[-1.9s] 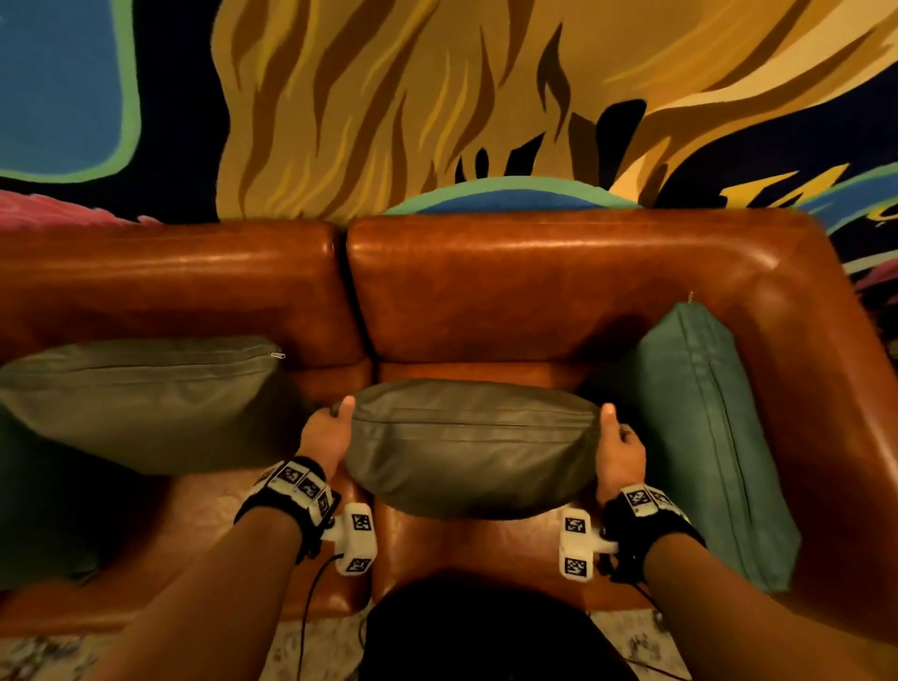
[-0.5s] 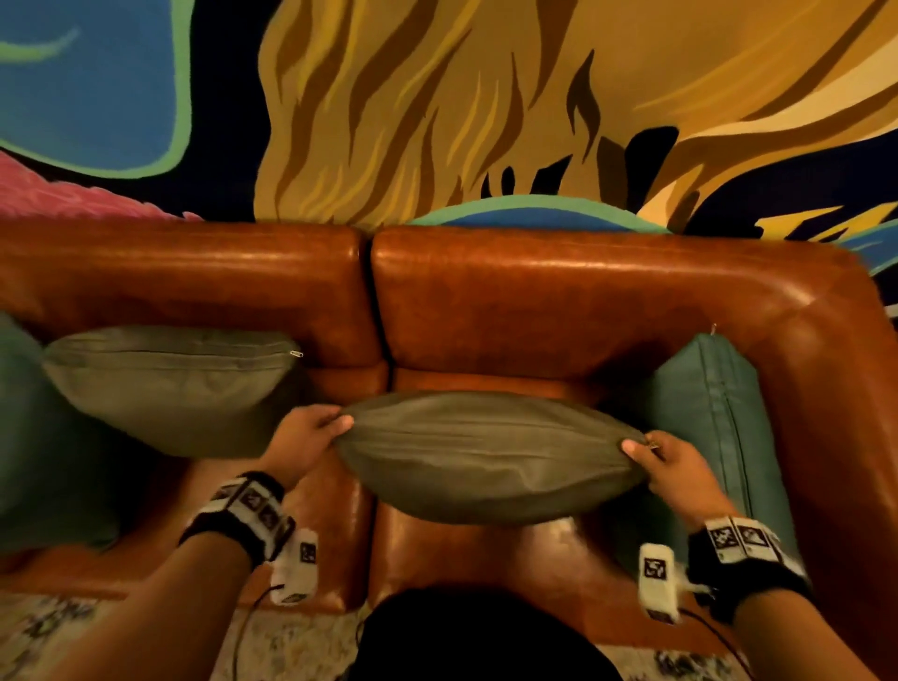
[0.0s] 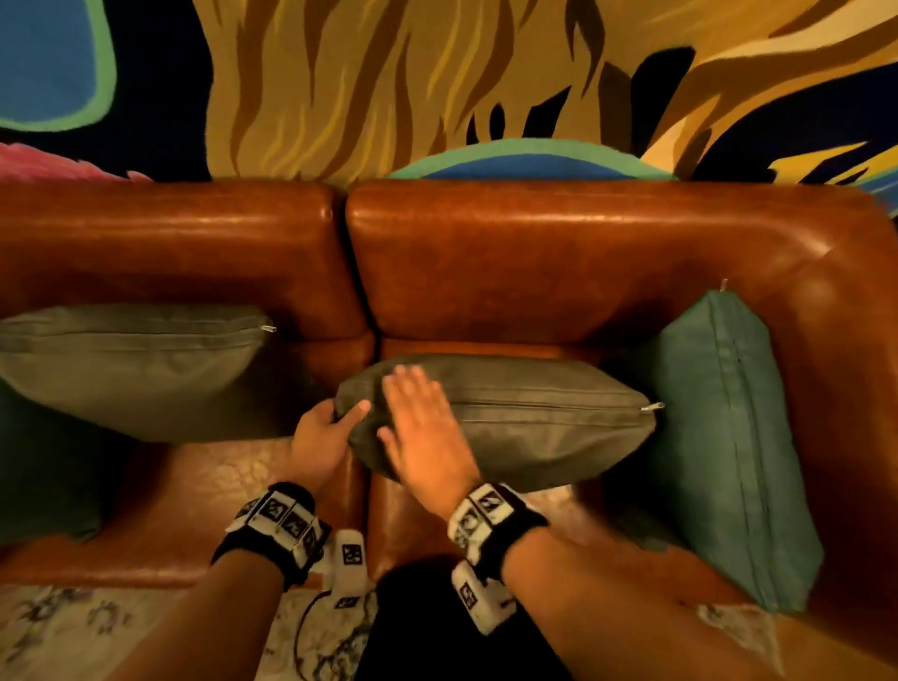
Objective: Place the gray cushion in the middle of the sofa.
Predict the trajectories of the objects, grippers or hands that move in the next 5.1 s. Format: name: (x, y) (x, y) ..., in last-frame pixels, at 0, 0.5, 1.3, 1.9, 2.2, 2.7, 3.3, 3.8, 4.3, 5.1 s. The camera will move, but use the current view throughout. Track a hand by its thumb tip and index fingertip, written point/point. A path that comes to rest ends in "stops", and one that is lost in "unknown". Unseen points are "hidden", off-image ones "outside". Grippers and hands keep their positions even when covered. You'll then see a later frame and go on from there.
gray zippered cushion: (498, 420) (468, 422) (519, 403) (464, 415) (488, 402) (517, 412) (478, 407) (389, 417) (464, 419) (466, 385)
left hand: (366, 403)/(366, 412) (357, 410)/(364, 408) (314, 389)/(330, 412) (322, 390)/(333, 420) (331, 360)/(338, 400) (387, 390)/(384, 395) (354, 367)/(351, 410) (523, 396)/(502, 408) (372, 385)/(365, 368) (462, 349)/(442, 364)
right hand: (391, 427)/(398, 380) (561, 406)/(584, 374) (439, 406)/(459, 390) (591, 355)/(597, 371) (656, 337)/(639, 367) (413, 420)/(412, 383) (620, 347)/(613, 365) (520, 484)/(541, 393) (591, 425)/(591, 428) (501, 442)/(563, 347)

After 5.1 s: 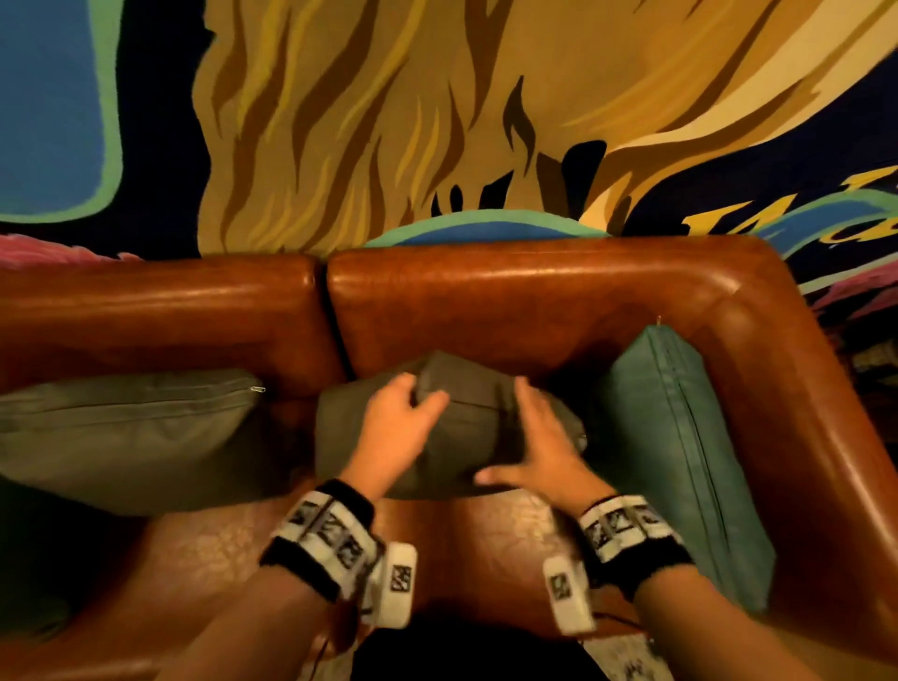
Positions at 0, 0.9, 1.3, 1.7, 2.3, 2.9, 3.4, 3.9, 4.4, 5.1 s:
gray zippered cushion: (446, 425) (495, 424) (481, 430) (509, 432) (538, 431) (485, 431) (472, 457) (461, 497) (450, 494) (436, 493)
left hand: (440, 393)/(423, 408) (405, 422)/(404, 429) (397, 441)/(369, 427) (331, 413)/(329, 409) (423, 400)/(424, 409) (361, 390)/(368, 418) (352, 553)/(337, 554) (435, 527)/(417, 486) (400, 492)/(399, 471) (390, 628)/(403, 609)
right hand: (481, 473)/(528, 385) (586, 393)/(586, 404) (573, 400)/(573, 410) (617, 410)/(620, 421) (433, 421)/(426, 388) (601, 369)/(599, 399) (429, 429)/(459, 436) (531, 518)/(525, 512) (480, 554)/(485, 525) (476, 381)/(495, 364)

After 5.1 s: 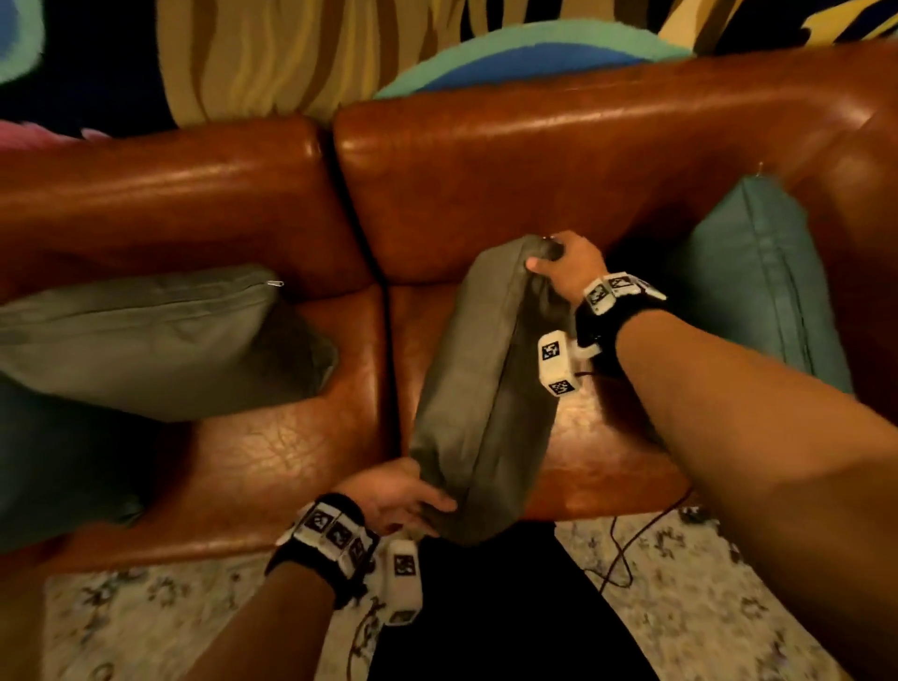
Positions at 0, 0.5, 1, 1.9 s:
gray zippered cushion: (488, 386) (528, 288) (567, 258) (554, 261)
left hand: (451, 517)/(461, 499) (363, 262)/(372, 277) (422, 226)/(425, 237) (414, 220)/(424, 217)
right hand: (527, 260)/(547, 239) (685, 248)/(683, 254) (714, 216)/(722, 220) (657, 217)/(651, 199)

